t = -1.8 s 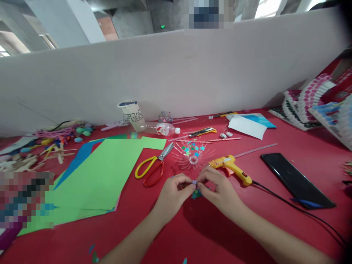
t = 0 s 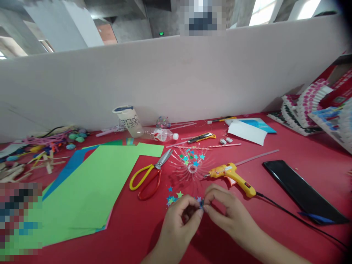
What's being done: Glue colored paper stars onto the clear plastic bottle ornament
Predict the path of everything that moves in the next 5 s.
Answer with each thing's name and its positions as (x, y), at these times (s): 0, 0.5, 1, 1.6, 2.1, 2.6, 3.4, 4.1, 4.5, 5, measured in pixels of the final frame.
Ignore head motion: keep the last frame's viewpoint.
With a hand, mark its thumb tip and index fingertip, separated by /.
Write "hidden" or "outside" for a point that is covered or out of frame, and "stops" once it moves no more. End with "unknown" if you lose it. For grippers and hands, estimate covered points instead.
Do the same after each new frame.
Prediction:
clear plastic bottle ornament with stars: (192, 163) (192, 163) (191, 164) (189, 160) (189, 164) (188, 161) (191, 154) stops
small purple paper star: (201, 205) (194, 199) hidden hidden hidden hidden (201, 160) (198, 163) (198, 160) (194, 158)
left hand: (200, 209)/(200, 214) (192, 198)/(191, 203) (170, 159)/(169, 158) (173, 152)/(172, 155) (176, 156)/(175, 156) (169, 152)/(169, 154) (198, 162)/(202, 166) (198, 165)/(203, 167) (199, 161)/(202, 166) (195, 158)/(193, 163)
right hand: (206, 205)/(209, 211) (213, 188)/(211, 193) (211, 155)/(212, 149) (209, 154)/(207, 146) (206, 163)/(204, 155) (208, 157)/(207, 151) (209, 162)/(206, 164) (204, 165)/(201, 166) (206, 166)/(202, 167) (230, 169)/(235, 171)

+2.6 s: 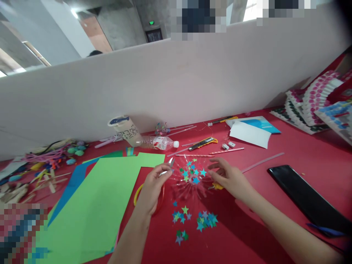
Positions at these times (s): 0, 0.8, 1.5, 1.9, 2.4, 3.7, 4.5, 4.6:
yellow hot glue gun: (219, 186) (219, 186) (219, 186) (219, 186) (235, 183) (252, 200) (249, 195) (250, 196)
small purple paper star: hidden (206, 188) (203, 189) (203, 186) (198, 185) (188, 185) stops
left hand: (171, 171)/(171, 172) (204, 191)/(207, 195) (204, 193)/(208, 194) (204, 189)/(207, 192) (199, 186)/(198, 190) (184, 185)/(186, 193) stops
right hand: (212, 171)/(210, 163) (215, 190)/(212, 192) (210, 192)/(207, 193) (212, 193)/(207, 193) (236, 182)/(241, 184) (239, 213)/(236, 220) (237, 208)/(246, 226) (237, 206)/(248, 224)

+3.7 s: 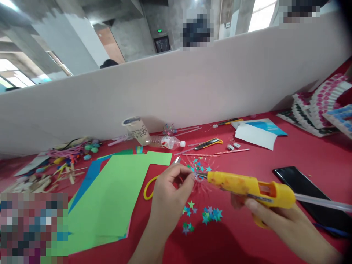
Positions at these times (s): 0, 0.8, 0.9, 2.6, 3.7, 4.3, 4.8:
yellow hot glue gun: (254, 190) (252, 187) (251, 187) hidden (229, 178) stops
small purple paper star: (196, 175) (196, 175) (196, 175) (194, 171) (207, 175) (212, 170) (208, 171)
left hand: (192, 175)/(194, 181) (192, 175)/(195, 181) (192, 176)/(196, 180) (191, 171)/(192, 176) (205, 174)/(206, 179) (205, 185)/(208, 181) (220, 196)/(204, 179)
right hand: (241, 200)/(239, 209) (240, 197)/(249, 215) (240, 194)/(250, 212) unknown

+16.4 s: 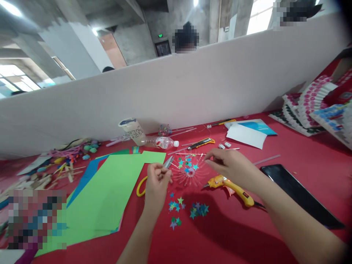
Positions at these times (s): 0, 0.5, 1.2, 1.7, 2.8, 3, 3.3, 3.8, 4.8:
left hand: (170, 170)/(167, 172) (173, 174)/(173, 173) (173, 175)/(174, 171) (176, 176)/(177, 172) (184, 182)/(187, 173) (183, 182)/(187, 174) (182, 181)/(186, 176) stops
right hand: (209, 161)/(207, 164) (209, 169)/(206, 171) (206, 162)/(199, 159) (205, 164)/(198, 161) (189, 177)/(187, 176) (188, 178)/(186, 176) (188, 180)/(185, 177) (189, 177)/(185, 177) (190, 176)/(186, 171)

